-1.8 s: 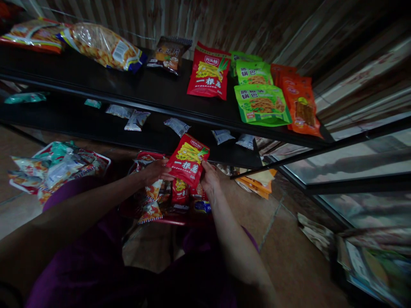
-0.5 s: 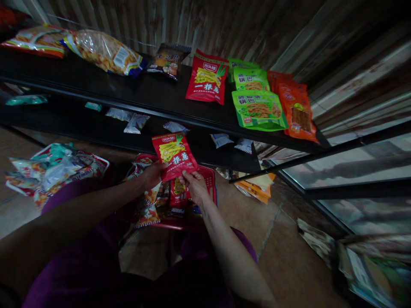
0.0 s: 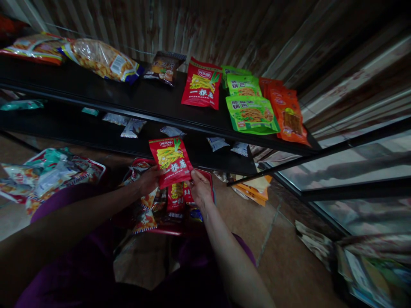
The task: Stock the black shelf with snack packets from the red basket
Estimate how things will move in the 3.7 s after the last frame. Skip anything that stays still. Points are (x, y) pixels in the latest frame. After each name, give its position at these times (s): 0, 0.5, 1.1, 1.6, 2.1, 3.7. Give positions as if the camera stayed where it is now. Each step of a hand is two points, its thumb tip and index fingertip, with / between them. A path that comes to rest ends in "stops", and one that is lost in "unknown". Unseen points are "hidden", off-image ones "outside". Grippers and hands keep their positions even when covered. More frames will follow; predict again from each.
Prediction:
red snack packet with yellow sticks: (171, 162) (171, 164) (157, 175) (172, 167) (168, 161) (179, 182)
right hand: (190, 171)/(191, 170) (196, 171)/(197, 169) (187, 175)/(188, 172) (196, 171)/(197, 168) (170, 189)/(163, 181) (198, 164)/(197, 165)

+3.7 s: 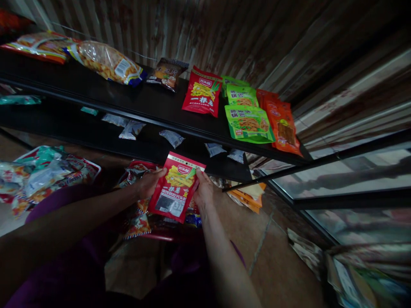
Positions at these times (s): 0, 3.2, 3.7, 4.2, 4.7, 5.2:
red snack packet with yellow sticks: (177, 187) (172, 164) (172, 163) (175, 165) (184, 163) (176, 175)
right hand: (196, 169)/(195, 170) (179, 182)/(181, 175) (182, 184)/(189, 166) (177, 183)/(184, 168) (173, 182)/(179, 170) (181, 179)/(179, 178)

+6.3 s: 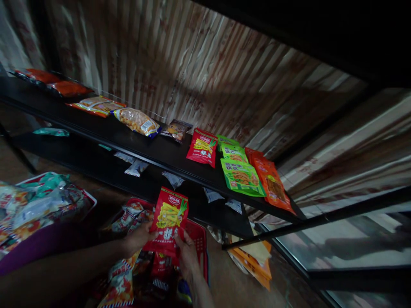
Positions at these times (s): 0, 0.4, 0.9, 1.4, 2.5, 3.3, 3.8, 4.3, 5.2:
red snack packet with yellow sticks: (168, 222) (173, 227) (216, 144) (206, 150) stops
red snack packet with yellow sticks: (161, 265) (161, 265) (161, 265) (161, 265) (161, 265) (161, 265) (161, 265) (167, 246) (177, 228)
left hand: (164, 233)/(165, 228) (160, 246)/(165, 237) (206, 154)/(203, 142) (199, 150)/(195, 139) (201, 149)/(199, 142) (202, 151)/(197, 143) (194, 176)/(202, 174) (161, 247)/(159, 240) unknown
right hand: (175, 233)/(175, 225) (180, 247)/(177, 238) (226, 155)/(220, 153) (216, 152)/(213, 155) (217, 149)/(220, 144) (215, 150)/(217, 146) (205, 178)/(202, 168) (185, 235)/(181, 230) (188, 229)/(184, 225)

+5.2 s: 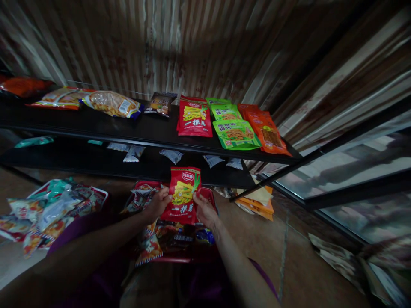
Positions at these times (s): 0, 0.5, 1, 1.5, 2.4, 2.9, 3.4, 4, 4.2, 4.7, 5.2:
red snack packet with yellow sticks: (183, 195) (177, 193) (179, 198) (183, 198) (180, 201) (177, 196) (172, 188) (176, 184) (175, 187) (175, 184) (175, 184)
right hand: (194, 193)/(190, 191) (188, 196)/(185, 192) (195, 189)/(191, 187) (199, 186)/(197, 184) (195, 183)/(194, 183) (193, 186)/(189, 185) (187, 200)/(185, 193) (180, 205)/(182, 202) (179, 207)/(182, 205) (179, 207)/(182, 207) (190, 197)/(190, 191)

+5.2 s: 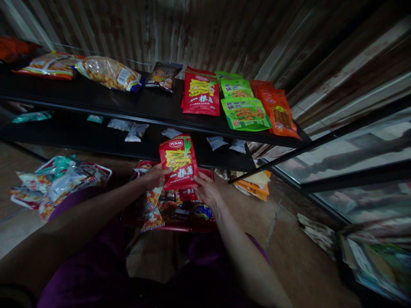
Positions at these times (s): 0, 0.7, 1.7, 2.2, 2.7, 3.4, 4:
right hand: (193, 176)/(193, 171) (194, 179)/(195, 171) (192, 180)/(193, 172) (194, 176)/(195, 172) (193, 178)/(193, 174) (193, 177)/(192, 172) (178, 189)/(175, 175)

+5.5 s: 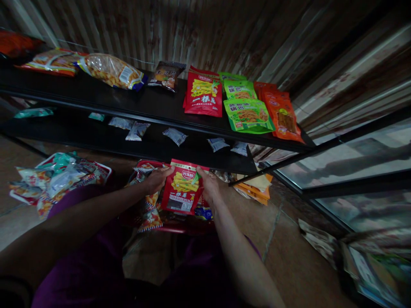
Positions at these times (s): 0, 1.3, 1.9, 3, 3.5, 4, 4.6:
red snack packet with yellow sticks: (184, 187) (183, 188) (181, 184) (185, 173) (179, 166) (181, 162) (181, 163)
left hand: (176, 166)/(180, 167) (178, 177)/(180, 175) (172, 172)/(175, 168) (175, 172)/(177, 170) (171, 168)/(174, 168) stops
right hand: (195, 168)/(196, 170) (200, 166)/(199, 169) (200, 168)/(199, 169) (198, 173)/(199, 173) (192, 178)/(193, 177) (197, 177)/(200, 177) (197, 176)/(198, 178)

